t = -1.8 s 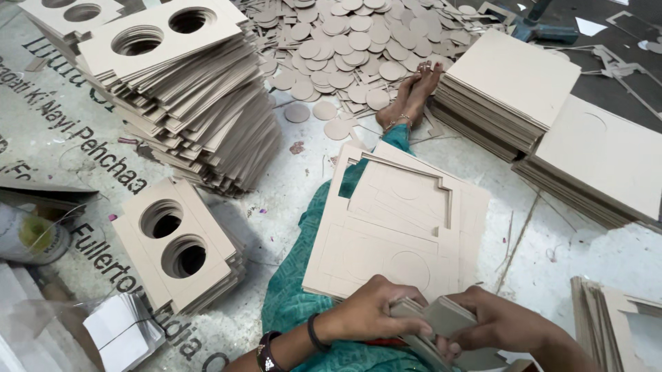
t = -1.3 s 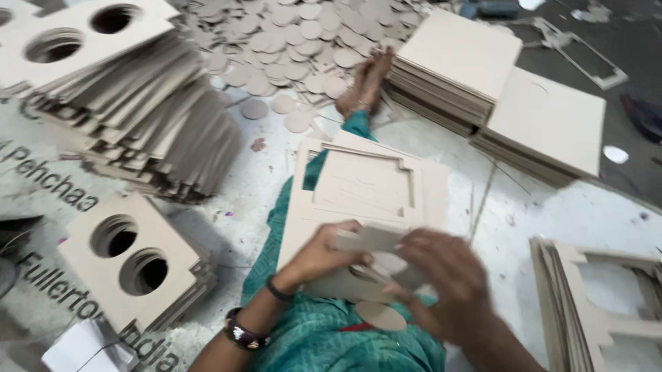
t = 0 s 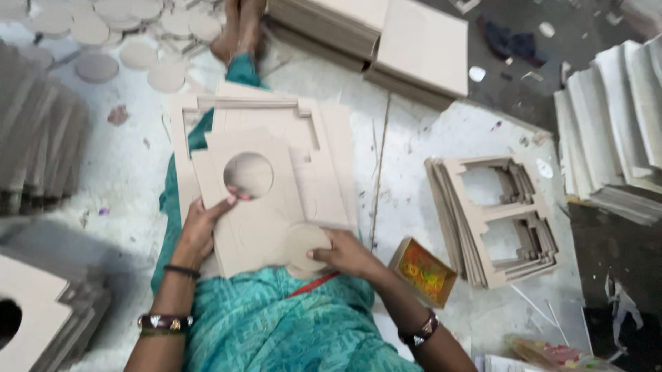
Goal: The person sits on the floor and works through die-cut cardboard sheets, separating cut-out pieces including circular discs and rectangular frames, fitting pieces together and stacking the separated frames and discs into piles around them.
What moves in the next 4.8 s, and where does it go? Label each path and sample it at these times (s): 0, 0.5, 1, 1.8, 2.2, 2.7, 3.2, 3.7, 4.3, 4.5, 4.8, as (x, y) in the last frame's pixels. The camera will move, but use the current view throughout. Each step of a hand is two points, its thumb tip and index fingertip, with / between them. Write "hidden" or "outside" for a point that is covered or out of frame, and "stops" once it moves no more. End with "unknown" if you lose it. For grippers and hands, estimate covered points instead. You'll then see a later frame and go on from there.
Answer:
bunch of two-hole cardboard panels: (251, 205) (251, 201) (253, 199) (251, 210) (253, 211) (246, 213) (245, 206) (258, 192) (263, 188) (262, 186) (219, 179)
bunch of cardboard discs: (259, 232) (258, 225) (258, 222) (260, 246) (257, 246) (260, 255) (259, 245) (265, 250) (236, 278) (274, 268) hidden
left hand: (233, 199)/(233, 191) (230, 194)/(232, 185) (232, 192)/(233, 185) (240, 240)/(239, 219) (240, 239)/(237, 220) (233, 245)/(234, 223) (230, 228)/(231, 218) (246, 203)/(251, 203) (248, 198)/(256, 201) (243, 193)/(248, 183) (194, 199)/(196, 187)
right hand: (310, 255)/(305, 237) (308, 254)/(298, 244) (277, 123)/(278, 135) (285, 227)/(282, 218) (279, 239)/(275, 222) (281, 239)/(276, 225) (253, 238)/(267, 226) (280, 255)/(277, 248) (251, 286)/(237, 276) (278, 230)/(270, 226) (378, 32)/(369, 41)

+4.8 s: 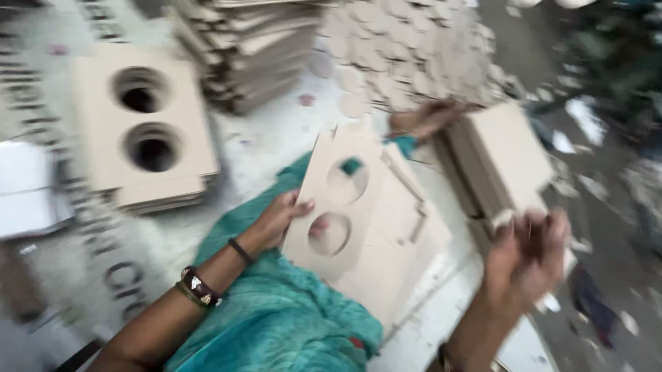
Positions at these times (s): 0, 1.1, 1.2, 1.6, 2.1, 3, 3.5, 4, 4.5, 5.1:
bunch of two-hole cardboard panels: (336, 207) hidden hidden hidden hidden hidden hidden hidden (175, 143) (175, 143)
bunch of two-hole cardboard panels: (330, 258) (330, 258) (330, 258) (326, 260) (334, 267) (366, 240) (355, 255) (319, 245) (284, 277) (328, 258)
bunch of cardboard border frames: (414, 244) (414, 244) (414, 244) (373, 224) (390, 244) (454, 265) (459, 292) (465, 287) (494, 362) (482, 279)
right hand: (551, 233)/(540, 232) (407, 305)/(408, 302) (402, 293)/(405, 290) (367, 239)/(377, 226) (376, 257)/(377, 249) (414, 274)/(418, 270) (420, 290)/(418, 278) (479, 328)/(475, 315) (404, 274)/(408, 294) (435, 229)/(434, 222)

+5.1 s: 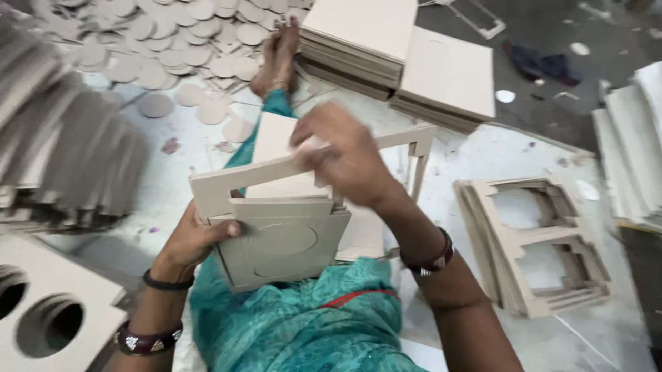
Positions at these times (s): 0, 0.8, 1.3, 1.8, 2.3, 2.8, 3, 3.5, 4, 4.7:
bunch of two-hole cardboard panels: (284, 243) (286, 235) (287, 228) (297, 184) (298, 258) (645, 189) outside (483, 184) (328, 248) (304, 261)
bunch of cardboard border frames: (331, 176) (308, 204) (319, 162) (285, 107) (304, 192) (370, 190) (393, 176) (326, 197) (328, 184) (328, 184)
bunch of cardboard discs: hidden hidden hidden hidden hidden hidden hidden hidden (367, 252) (334, 264)
bunch of cardboard discs: hidden hidden hidden hidden hidden hidden hidden hidden (296, 249) (281, 253)
left hand: (234, 225)/(237, 202) (219, 167)/(226, 171) (218, 198)/(221, 200) (218, 204)/(219, 202) (206, 200)/(210, 202) (264, 168)/(269, 166) (262, 149)/(268, 146) (217, 187)/(215, 185) (265, 247)/(266, 233) (353, 297)/(339, 246)
right hand: (292, 161)/(297, 152) (297, 267)/(309, 250) (301, 210)/(310, 191) (340, 151)/(345, 139) (367, 253)/(363, 249) outside outside (555, 253)/(557, 242) (390, 268)/(385, 243) (354, 275)/(347, 258)

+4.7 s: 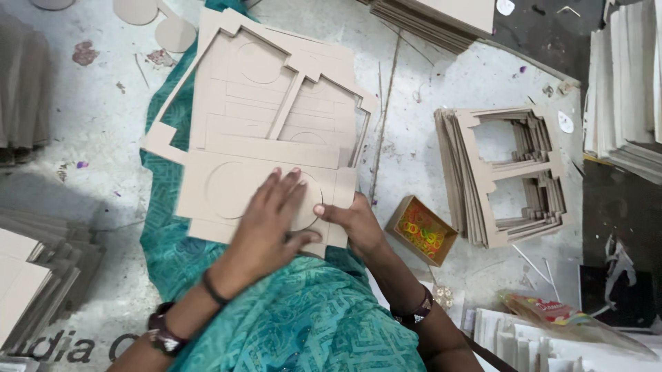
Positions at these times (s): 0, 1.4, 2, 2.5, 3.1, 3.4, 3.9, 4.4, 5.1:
bunch of two-hole cardboard panels: (264, 196) (290, 178) (300, 183) (295, 193) (297, 204) (297, 212) (303, 201) (297, 187) (266, 165)
bunch of cardboard discs: (296, 202) (235, 60) hidden hidden hidden hidden hidden hidden hidden
bunch of cardboard discs: (234, 190) (260, 176) (265, 189) (267, 208) (266, 215) (271, 227) (271, 208) (266, 204) (250, 265)
left hand: (316, 237)/(300, 183) (177, 72)/(188, 48) (237, 190)/(236, 164) (242, 219)/(241, 210) (240, 219)/(240, 199) (237, 232)/(244, 209) (243, 205)/(250, 181) (239, 207)/(242, 181) (216, 175)/(231, 173)
right hand: (318, 212)/(311, 193) (346, 182)/(342, 184) (364, 172)/(364, 158) (286, 203)/(281, 193) (295, 214)/(320, 218) (305, 233)/(297, 221) (291, 193)/(287, 205) (297, 194)/(307, 188) (273, 265)/(264, 255)

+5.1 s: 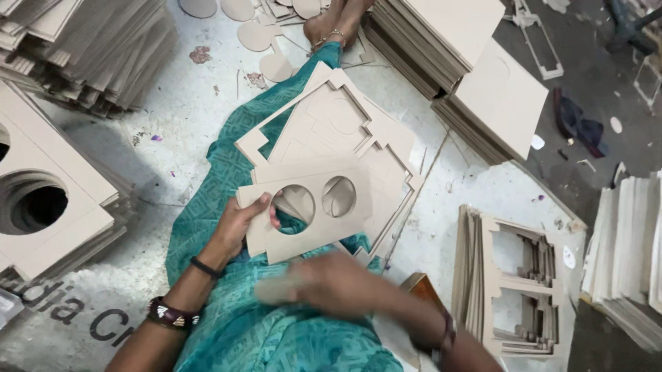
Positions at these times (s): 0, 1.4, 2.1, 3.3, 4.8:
bunch of two-hole cardboard panels: (313, 204) outside hidden hidden hidden
bunch of cardboard border frames: (341, 163) (341, 163) (342, 173) (611, 317) (531, 286)
bunch of whole die-cut cardboard sheets: (336, 150) (336, 150) (336, 150) (336, 150) (400, 177)
left hand: (270, 196)/(280, 199) (10, 216)/(34, 198) (218, 215)/(235, 231) (257, 194)/(255, 193) (294, 202)/(294, 198)
right hand: (298, 297)/(292, 285) (429, 210)/(422, 207) (299, 232)/(308, 190) (528, 290)/(574, 292) (407, 217)/(399, 225)

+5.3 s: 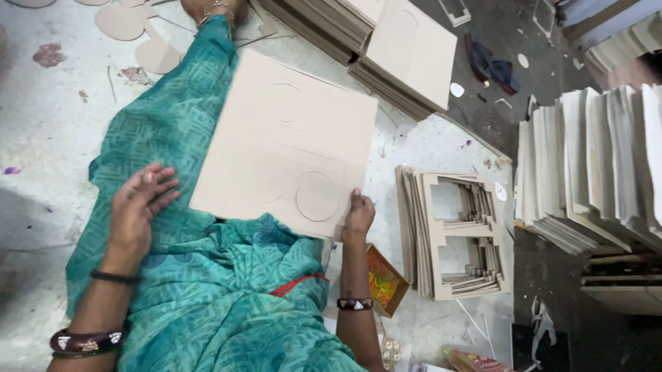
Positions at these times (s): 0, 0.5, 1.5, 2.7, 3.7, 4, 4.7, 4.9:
bunch of whole die-cut cardboard sheets: (290, 145) (219, 152) (209, 169) (203, 197) (228, 201) (234, 199) (230, 171) (227, 169)
left hand: (149, 176)/(160, 166) (146, 183)/(102, 155) (127, 192)/(98, 174) (58, 149)/(70, 145) (117, 195)/(158, 152) (131, 193)/(163, 147) (79, 57)/(100, 50) (115, 35)/(119, 39)
right hand: (356, 190)/(350, 201) (322, 198)/(316, 194) (322, 150)/(303, 156) (367, 116)/(349, 139) (346, 140)/(337, 137) (318, 111)/(308, 123) (227, 121)/(257, 86) (232, 117)/(270, 85)

